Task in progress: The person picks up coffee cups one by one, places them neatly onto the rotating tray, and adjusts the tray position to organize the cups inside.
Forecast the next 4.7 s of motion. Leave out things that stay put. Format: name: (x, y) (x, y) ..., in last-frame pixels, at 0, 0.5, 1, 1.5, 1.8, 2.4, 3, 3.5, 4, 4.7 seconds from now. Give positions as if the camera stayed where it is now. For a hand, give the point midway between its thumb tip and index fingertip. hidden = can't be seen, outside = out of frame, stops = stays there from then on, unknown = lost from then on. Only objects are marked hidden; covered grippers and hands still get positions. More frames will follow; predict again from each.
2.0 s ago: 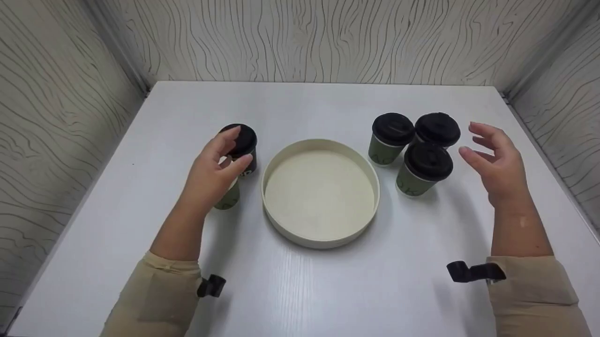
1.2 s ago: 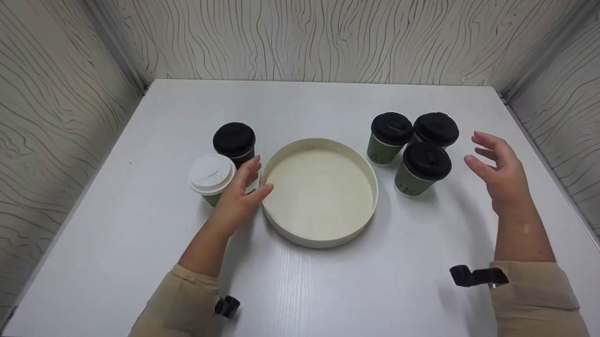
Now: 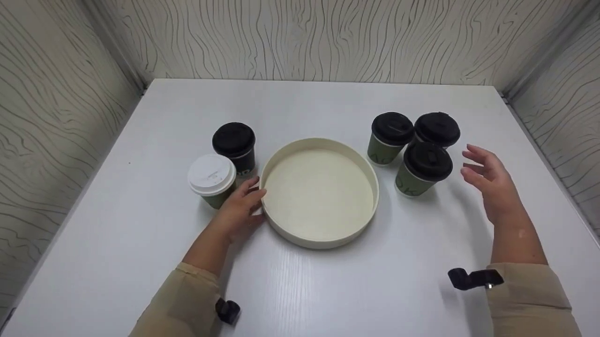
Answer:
green coffee cup with black lid: (423, 169) (423, 169) (423, 169) (423, 169) (422, 169) (420, 170) (424, 164) (418, 155) (396, 140) (361, 132)
right hand: (470, 165) (459, 169) (449, 172) (441, 174) (439, 172) (438, 173) (443, 168) (440, 161) (418, 144) (380, 134)

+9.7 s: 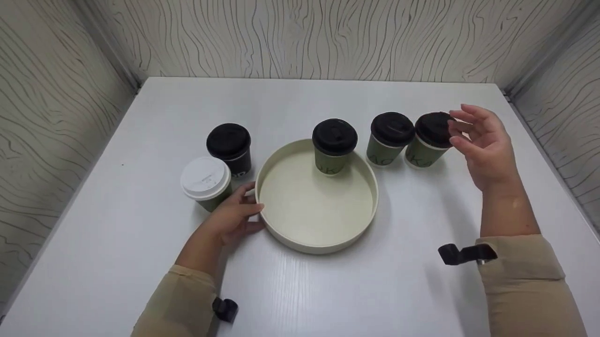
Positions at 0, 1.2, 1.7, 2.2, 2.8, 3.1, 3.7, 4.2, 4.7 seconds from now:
green coffee cup with black lid: (431, 139) (431, 139) (432, 139) (431, 138) (432, 139) (435, 141) (445, 142) (444, 143) (436, 146)
right hand: (462, 133) (456, 142) (450, 142) (447, 141) (447, 142) (451, 144) (464, 145) (464, 147) (456, 151)

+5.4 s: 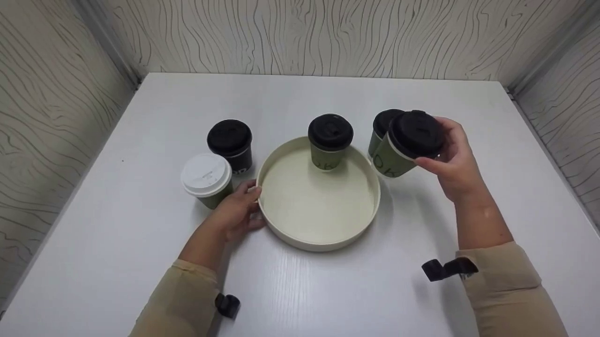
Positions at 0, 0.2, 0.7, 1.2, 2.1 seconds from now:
green coffee cup with black lid: (408, 143) (397, 146) (379, 153) (370, 159) (362, 163)
right hand: (429, 148) (418, 150) (399, 156) (389, 162) (378, 167)

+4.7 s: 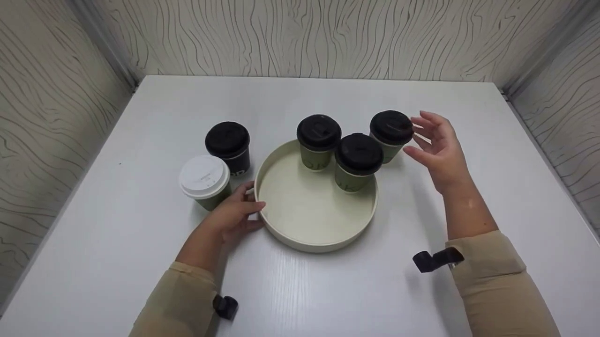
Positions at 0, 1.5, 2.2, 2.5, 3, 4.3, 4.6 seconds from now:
green coffee cup with black lid: (390, 137) (390, 137) (389, 136) (389, 136) (389, 136) (410, 133) (417, 138)
right hand: (418, 139) (418, 131) (403, 135) (402, 137) (402, 137) (428, 136) (438, 141)

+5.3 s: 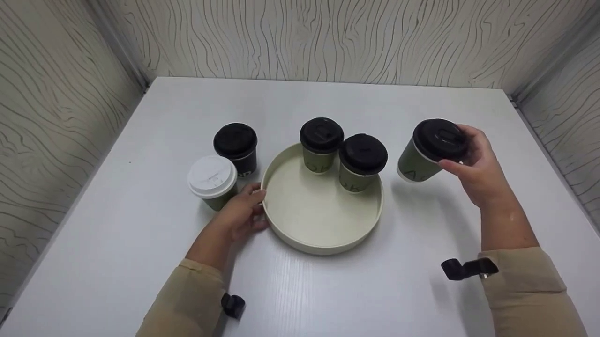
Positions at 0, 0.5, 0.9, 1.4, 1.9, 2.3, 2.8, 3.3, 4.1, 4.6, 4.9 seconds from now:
green coffee cup with black lid: (321, 145) (314, 145) (312, 146) (310, 147) (303, 149) (303, 148) (301, 149) stops
green coffee cup with black lid: (361, 163) (357, 159) (355, 158) (355, 156) (348, 151) (347, 151) (346, 150) (341, 148) stops
green coffee cup with black lid: (432, 151) (432, 152) (429, 152) (427, 153) (428, 152) (428, 151) (414, 156) (394, 163) (377, 170) (372, 178) (371, 178)
right hand: (452, 154) (451, 155) (449, 155) (448, 156) (448, 156) (450, 155) (434, 160) (414, 167) (395, 174) (390, 180) (387, 182)

